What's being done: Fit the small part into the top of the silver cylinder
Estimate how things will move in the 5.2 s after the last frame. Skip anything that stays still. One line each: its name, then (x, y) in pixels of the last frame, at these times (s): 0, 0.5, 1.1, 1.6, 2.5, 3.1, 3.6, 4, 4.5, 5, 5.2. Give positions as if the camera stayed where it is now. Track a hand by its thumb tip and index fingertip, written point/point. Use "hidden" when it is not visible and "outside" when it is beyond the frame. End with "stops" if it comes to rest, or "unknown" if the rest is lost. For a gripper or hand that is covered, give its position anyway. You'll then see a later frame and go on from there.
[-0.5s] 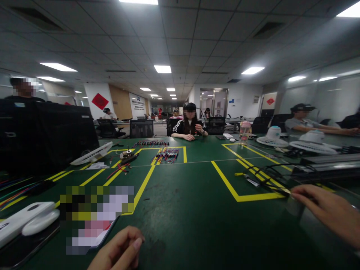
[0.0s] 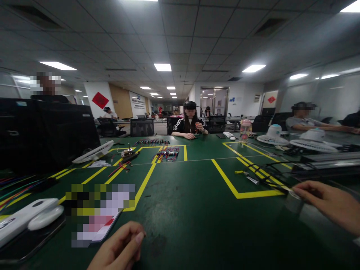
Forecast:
silver metal cylinder: (292, 202) (295, 202) (204, 219) (196, 215) (198, 215) (288, 199) (300, 204) stops
small metal part: hidden hidden hidden (196, 207) (191, 218) (188, 226) (188, 226) (218, 202) (249, 178) hidden hidden
right hand: (297, 188)/(295, 190) (297, 200)/(297, 193) (209, 228)/(205, 210) (197, 227)/(198, 202) (201, 225)/(197, 204) (280, 201)/(285, 190) (231, 223)/(224, 200) (196, 233)/(189, 228) (254, 183)/(251, 178) (296, 186)/(293, 188) (300, 189)/(294, 190)

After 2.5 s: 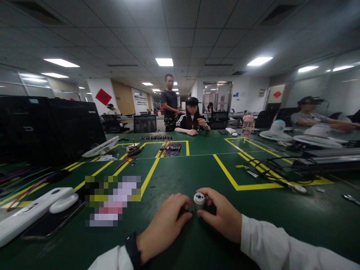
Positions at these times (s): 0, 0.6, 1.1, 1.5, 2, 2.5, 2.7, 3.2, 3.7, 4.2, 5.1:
silver metal cylinder: (199, 202) (286, 190) (294, 193) (294, 193) (294, 193) (294, 193) (294, 193) (294, 193) (246, 189) (196, 203) (200, 202)
small metal part: (193, 206) (190, 213) (190, 213) (218, 192) (248, 171) hidden hidden hidden hidden (197, 196) hidden
left hand: (191, 214)/(195, 209) (157, 206)/(154, 210) (157, 203)/(155, 202) (156, 202)/(152, 192) (155, 203)/(152, 192) (157, 202)/(154, 194) (157, 203)/(153, 194) (157, 202)/(153, 194) (158, 202)/(156, 194) (161, 205)/(162, 197) (187, 202)/(190, 200)
right hand: (202, 212)/(198, 194) (278, 193)/(284, 183) (230, 212)/(223, 191) (197, 219)/(191, 215) (253, 176)/(251, 171) (295, 179)/(292, 181) (298, 182)/(293, 183) (300, 189)/(291, 179) (247, 194)/(248, 179) (200, 217)/(197, 192) (203, 215)/(199, 199)

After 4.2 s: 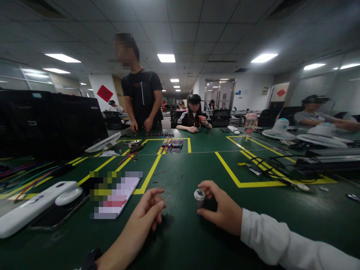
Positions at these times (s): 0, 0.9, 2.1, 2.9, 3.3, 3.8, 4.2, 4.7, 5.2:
silver metal cylinder: (200, 199) (203, 198) (316, 195) (315, 196) (315, 196) (315, 196) (315, 196) (315, 196) (255, 190)
small metal part: (200, 192) hidden (187, 206) hidden hidden hidden hidden hidden hidden
left hand: (164, 200)/(165, 192) (190, 197)/(193, 196) (154, 211)/(155, 201) (152, 208)/(154, 200) stops
right hand: (202, 212)/(199, 188) (205, 211)/(201, 195) (303, 194)/(316, 183) (239, 187)/(233, 184) (313, 182)/(311, 183) (316, 183)/(319, 184) (316, 183)/(316, 183) unknown

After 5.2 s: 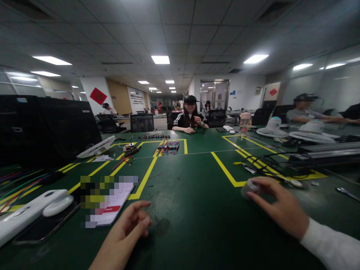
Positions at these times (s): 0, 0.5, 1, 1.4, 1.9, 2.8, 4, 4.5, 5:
silver metal cylinder: (250, 189) (198, 202) (199, 201) (199, 201) (204, 199) (236, 191) (300, 190) stops
small metal part: hidden hidden (199, 196) hidden hidden (196, 212) hidden hidden hidden
left hand: (149, 213)/(150, 204) (148, 213)/(150, 205) (191, 200)/(194, 192) (196, 190)/(198, 190) (194, 207)/(198, 205) (155, 219)/(159, 214) (142, 223)/(146, 219) stops
right hand: (252, 195)/(253, 181) (202, 212)/(198, 197) (199, 215)/(197, 194) (200, 215)/(197, 197) (204, 207)/(203, 194) (234, 194)/(235, 182) (210, 203)/(206, 203) unknown

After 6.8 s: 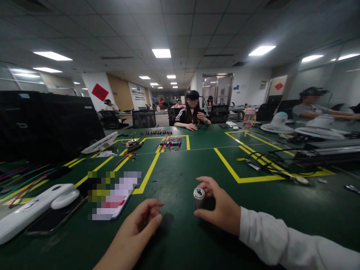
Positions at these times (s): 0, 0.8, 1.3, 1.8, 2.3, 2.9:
silver metal cylinder: (199, 198) (205, 198) (258, 184) (278, 185) (302, 187) (302, 187)
small metal part: (199, 191) (195, 200) (192, 207) (192, 207) (204, 204) hidden
left hand: (163, 212)/(165, 204) (191, 204)/(194, 201) (144, 195)/(150, 191) (151, 198)/(152, 205) (153, 202)/(154, 208) (152, 202)/(154, 208)
right hand: (199, 213)/(198, 184) (206, 210)/(203, 193) (256, 190)/(259, 176) (270, 192)/(273, 175) (208, 204)/(207, 206) (247, 175)/(246, 173)

